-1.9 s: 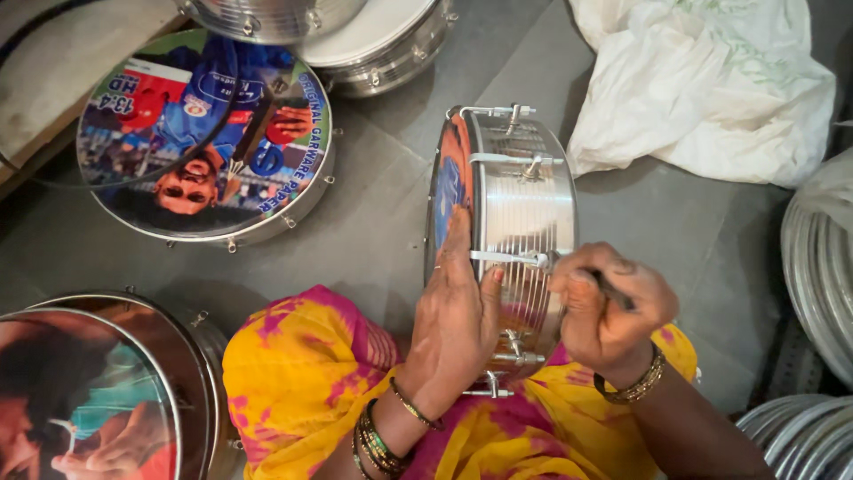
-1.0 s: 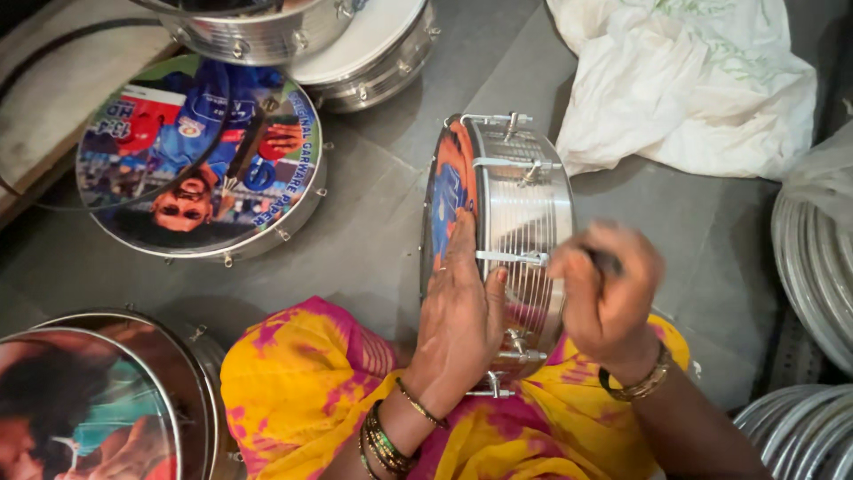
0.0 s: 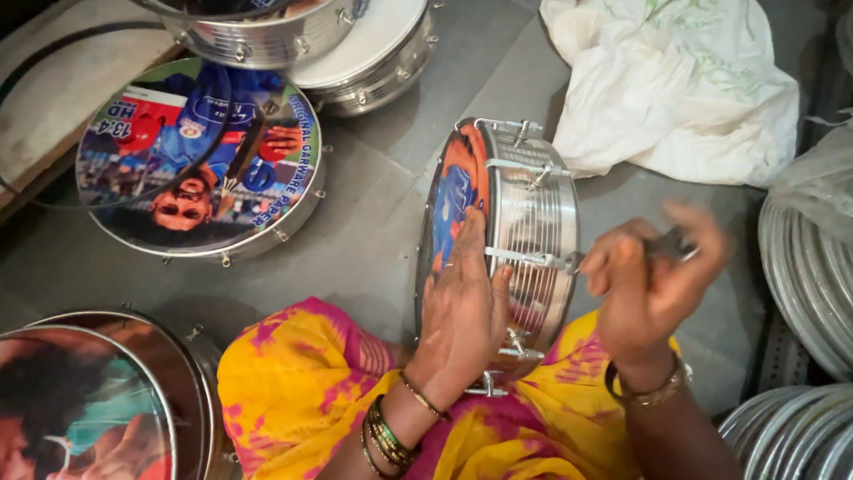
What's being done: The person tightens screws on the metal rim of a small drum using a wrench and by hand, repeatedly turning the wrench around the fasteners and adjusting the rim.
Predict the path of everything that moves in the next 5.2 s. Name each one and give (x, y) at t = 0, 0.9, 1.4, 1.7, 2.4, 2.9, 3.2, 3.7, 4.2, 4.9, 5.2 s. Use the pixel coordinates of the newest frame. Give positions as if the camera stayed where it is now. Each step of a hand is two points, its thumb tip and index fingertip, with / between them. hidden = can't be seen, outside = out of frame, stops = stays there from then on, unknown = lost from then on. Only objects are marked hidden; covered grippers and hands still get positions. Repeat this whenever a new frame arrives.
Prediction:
steel drum with orange and blue printed head: (496, 253) (494, 245) (502, 263) (480, 257) (470, 256) (473, 260) (464, 257) (480, 232) (466, 214) (461, 210) (461, 208)
small metal wrench: (633, 253) (582, 215) (649, 187) (560, 184) (539, 182) (534, 172) (534, 180) (593, 170) (574, 219) (584, 232) (550, 242)
left hand: (503, 270)/(469, 210) (489, 252)/(454, 197) (456, 249)/(431, 197) (411, 227)/(411, 217) (406, 228)/(427, 218) (414, 212)/(419, 186) (394, 241)/(412, 193) (454, 232)/(448, 170) (435, 209)/(419, 125) (438, 197)/(395, 114) (440, 198)/(400, 119)
right hand: (624, 236)/(663, 210) (577, 212)/(597, 172) (686, 173)/(713, 145) (550, 187)/(561, 170) (528, 183)/(517, 182) (529, 174)/(524, 170) (534, 181)/(529, 178) (608, 156)/(600, 155) (597, 207)/(600, 185) (575, 242)/(606, 216) (542, 248)/(556, 226)

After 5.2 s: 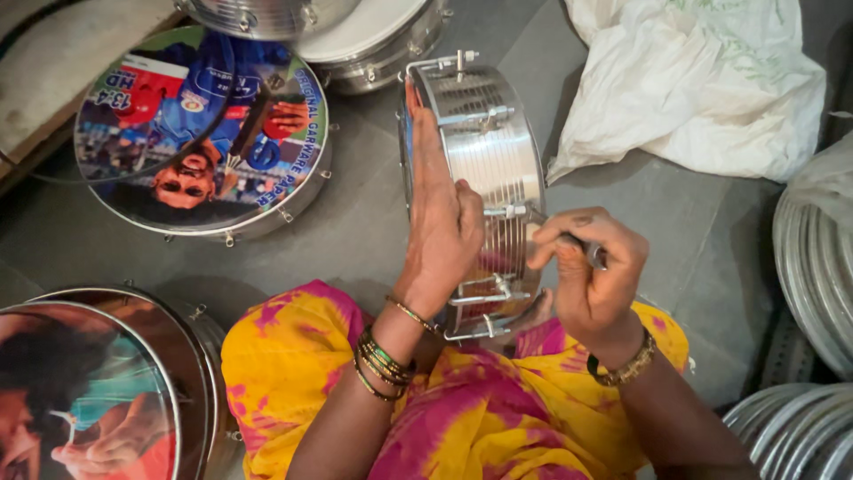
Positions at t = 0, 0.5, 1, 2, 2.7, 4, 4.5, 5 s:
steel drum with orange and blue printed head: (477, 200) (496, 217) (496, 212) (489, 202) (496, 209) (490, 220) (494, 216) (491, 224)
small metal wrench: (570, 239) (564, 204) (561, 245) (553, 350) (542, 318) (551, 225) (572, 252) (592, 259)
left hand: (455, 189)/(418, 106) (471, 219)/(455, 133) (476, 207)/(458, 122) (469, 187)/(449, 104) (475, 202)/(458, 123) (472, 239)/(455, 161) stops
right hand: (561, 244)/(577, 223) (580, 168)/(573, 139) (549, 235)/(557, 221) (550, 361)/(559, 363) (546, 323)/(546, 292) (564, 190)/(557, 154) (571, 249)/(584, 204) (586, 253)/(601, 208)

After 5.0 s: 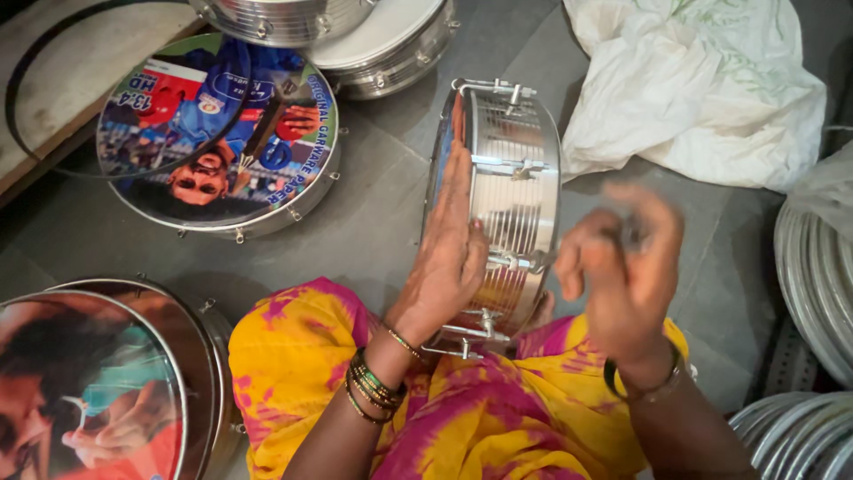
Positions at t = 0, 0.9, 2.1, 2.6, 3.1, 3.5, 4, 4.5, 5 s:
small metal wrench: (589, 248) (575, 291) (557, 311) (538, 245) (561, 281) (551, 254) (563, 261) (570, 280) (562, 253)
left hand: (473, 229)/(458, 152) (454, 239)/(432, 157) (464, 239)/(447, 153) (476, 258)/(459, 181) (465, 241)/(447, 162) (471, 260)/(454, 183) (475, 254)/(459, 178) (471, 248)/(455, 168) (480, 260)/(463, 183)
right hand: (584, 242)/(598, 199) (574, 286)/(592, 252) (553, 301)/(566, 282) (541, 223)/(526, 191) (551, 277)/(571, 249) (553, 238)/(547, 199) (560, 250)/(565, 207) (569, 281)/(582, 242) (564, 239)/(567, 200)

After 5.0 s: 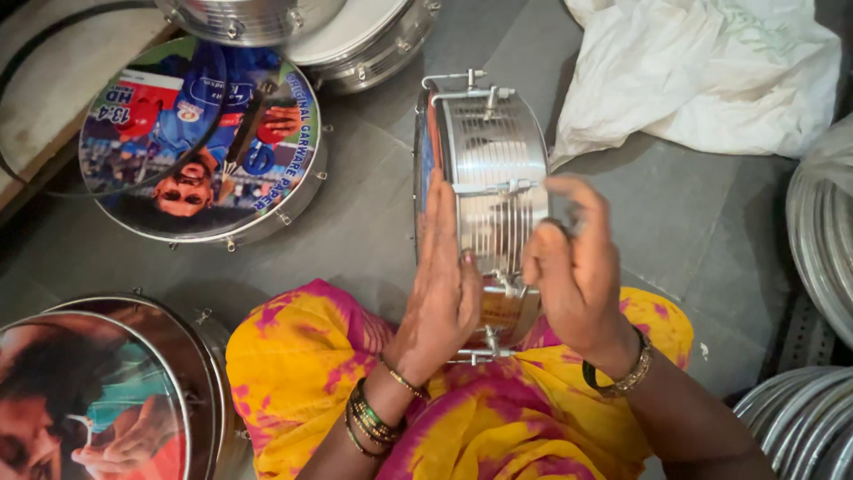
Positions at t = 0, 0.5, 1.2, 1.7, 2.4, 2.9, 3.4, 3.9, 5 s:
small metal wrench: (546, 247) (554, 302) (563, 265) (548, 239) (567, 275) (573, 267) (554, 246) (569, 290) (563, 270)
left hand: (462, 259)/(436, 182) (450, 243)/(429, 162) (457, 260)/(437, 182) (465, 254)/(443, 181) (467, 239)/(443, 162) (461, 256)/(439, 183) (477, 251)/(452, 181) (464, 240)/(439, 166) (476, 249)/(454, 178)
right hand: (548, 233)/(549, 191) (555, 291)/(575, 259) (552, 253)/(556, 205) (544, 224)/(542, 180) (563, 266)/(590, 226) (564, 250)/(577, 196) (550, 238)/(556, 189) (569, 287)/(592, 255) (557, 259)/(573, 214)

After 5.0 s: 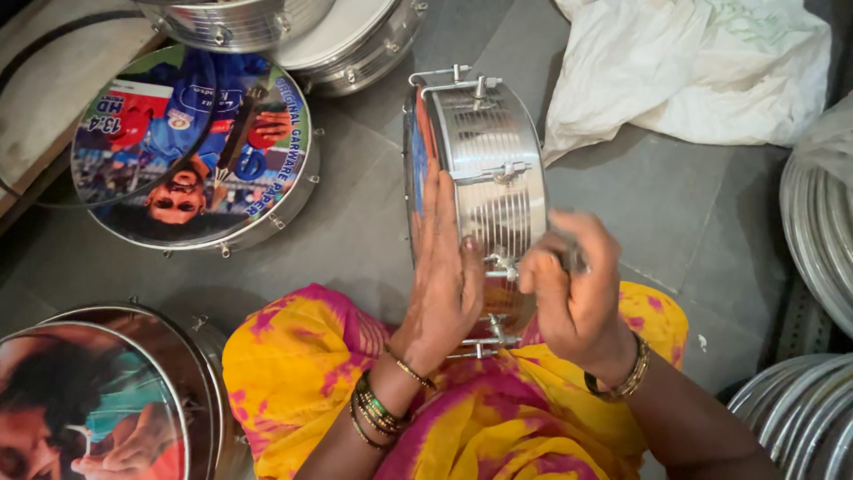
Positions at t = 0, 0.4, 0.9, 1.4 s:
steel drum with orange and blue printed head: (476, 211) (480, 223) (473, 213) (482, 241)
small metal wrench: (549, 264) (562, 250) (551, 237) (542, 253)
left hand: (464, 247)/(439, 177) (469, 261)/(445, 186) (467, 250)/(440, 181) (475, 272)/(443, 202)
right hand: (543, 253)/(556, 209) (553, 234)/(560, 178) (548, 223)/(555, 172) (533, 227)/(527, 181)

